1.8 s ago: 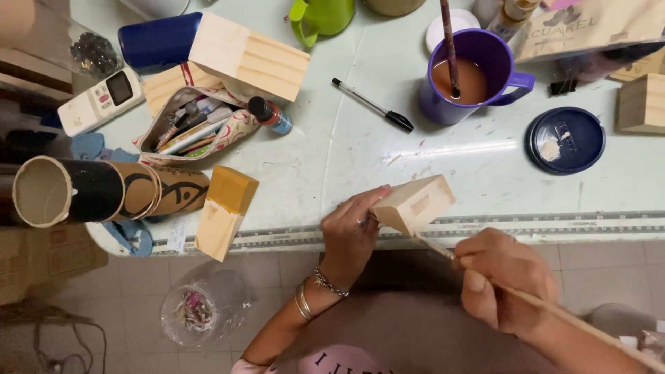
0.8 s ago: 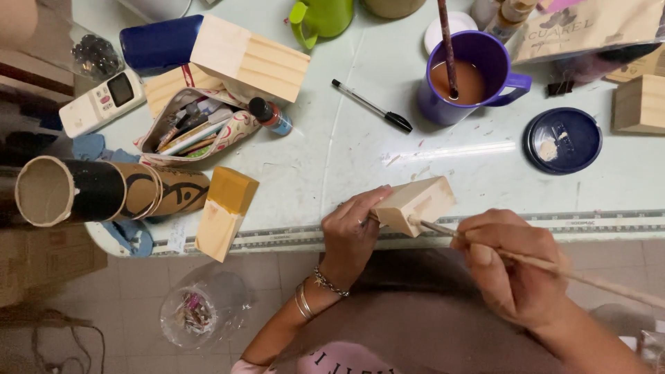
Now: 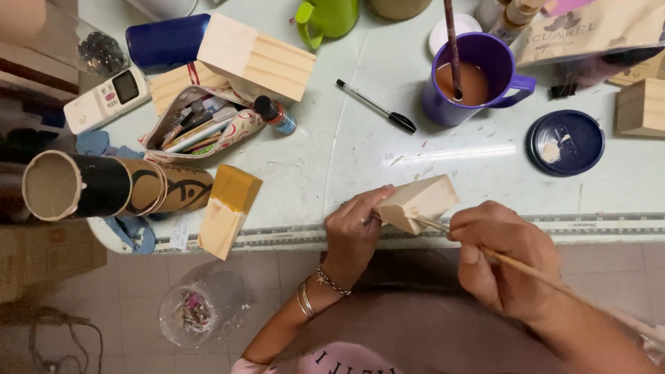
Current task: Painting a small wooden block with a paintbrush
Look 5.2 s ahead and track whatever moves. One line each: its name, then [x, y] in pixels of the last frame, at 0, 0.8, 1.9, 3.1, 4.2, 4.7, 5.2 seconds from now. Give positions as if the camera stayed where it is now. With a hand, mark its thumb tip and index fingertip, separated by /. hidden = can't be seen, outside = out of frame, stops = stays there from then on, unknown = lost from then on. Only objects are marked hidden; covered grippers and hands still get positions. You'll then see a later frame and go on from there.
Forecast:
long light wooden paintbrush: [540, 277] [552, 244] [634, 179] outside [586, 220] [578, 248] [582, 274]
right hand: [472, 248]/[466, 231] [481, 225]/[490, 237] [588, 167]/[590, 166] [613, 143]/[618, 136] [516, 204]/[512, 193] [503, 241]/[486, 239] [500, 230]/[505, 237]

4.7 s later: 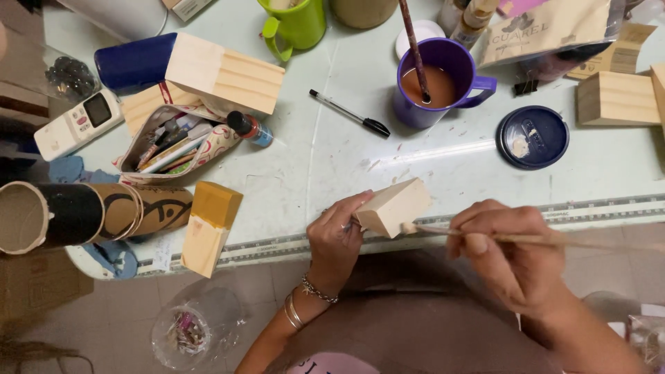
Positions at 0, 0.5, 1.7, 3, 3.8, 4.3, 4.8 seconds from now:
long light wooden paintbrush: [540, 240] [546, 266] [552, 240] [540, 228] [550, 204] [538, 248] [537, 239]
right hand: [472, 239]/[458, 238] [468, 229]/[475, 234] [485, 217]/[471, 243] [466, 220]/[462, 218] [499, 193]/[506, 197] [466, 219]/[454, 224] [467, 218]/[456, 227]

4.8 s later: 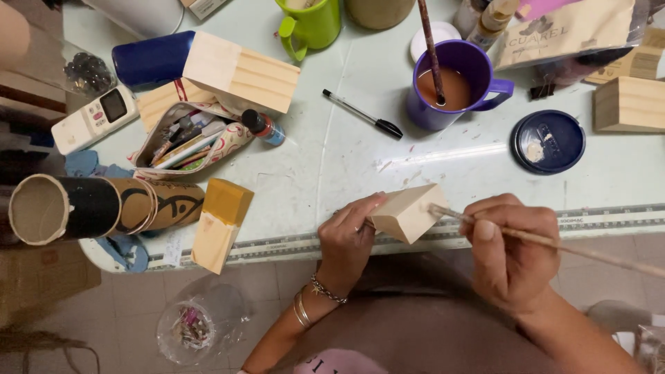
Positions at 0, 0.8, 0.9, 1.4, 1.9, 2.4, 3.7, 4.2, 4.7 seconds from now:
wooden wedge block with cream paint: [407, 212] [407, 211] [407, 211] [407, 211] [407, 212] [409, 212] [409, 213] [411, 195] [411, 197]
long light wooden paintbrush: [555, 245] [573, 244] [571, 245] [535, 294] [547, 280] [562, 220] [538, 285] [583, 249] [570, 256]
left hand: [369, 209]/[381, 195] [366, 212]/[382, 195] [366, 212]/[381, 195] [368, 211]/[380, 195] [365, 213]/[382, 195] [371, 211]/[381, 195] [374, 210]/[382, 197] [366, 213]/[377, 200] [357, 216]/[378, 203]
right hand: [483, 223]/[471, 231] [520, 226]/[510, 225] [513, 222]/[497, 230] [466, 270]/[454, 275] [473, 245]/[463, 251] [503, 203]/[500, 210] [465, 251]/[453, 255] [532, 224]/[523, 226] [506, 220]/[507, 217]

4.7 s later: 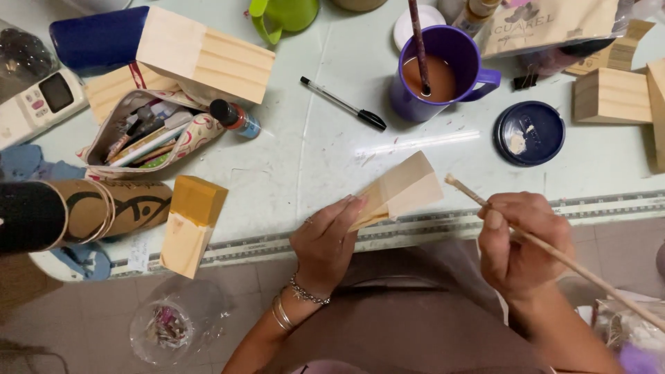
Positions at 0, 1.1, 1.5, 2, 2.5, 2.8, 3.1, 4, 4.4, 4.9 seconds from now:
long light wooden paintbrush: [556, 252] [541, 264] [526, 286] [540, 278] [563, 260] [563, 267] [542, 274] [535, 270] [554, 243] [532, 263]
left hand: [339, 213]/[361, 200] [343, 213]/[361, 202] [338, 213]/[359, 202] [335, 213]/[359, 203] [358, 217]/[360, 203] [357, 211]/[371, 205] [356, 210]/[374, 212] [359, 214]/[376, 210] [352, 208]/[367, 212] [357, 212]/[368, 217]
right hand: [492, 217]/[493, 212] [472, 217]/[482, 214] [456, 238]/[460, 241] [469, 229]/[481, 240] [519, 224]/[515, 227] [530, 237]/[531, 230] [502, 246]/[504, 236] [476, 237]/[468, 234] [514, 210]/[512, 202] [462, 229]/[461, 223]

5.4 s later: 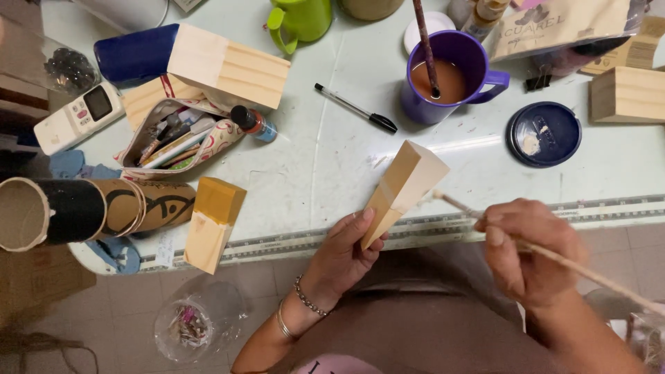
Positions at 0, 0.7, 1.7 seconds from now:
wooden wedge block with cream paint: [402, 192] [402, 189] [404, 169]
long light wooden paintbrush: [553, 256] [567, 247] [464, 221]
left hand: [369, 211]/[383, 215] [370, 210]/[384, 215] [386, 207]/[395, 185]
right hand: [492, 233]/[485, 238] [516, 212]/[523, 208] [401, 233]/[443, 215]

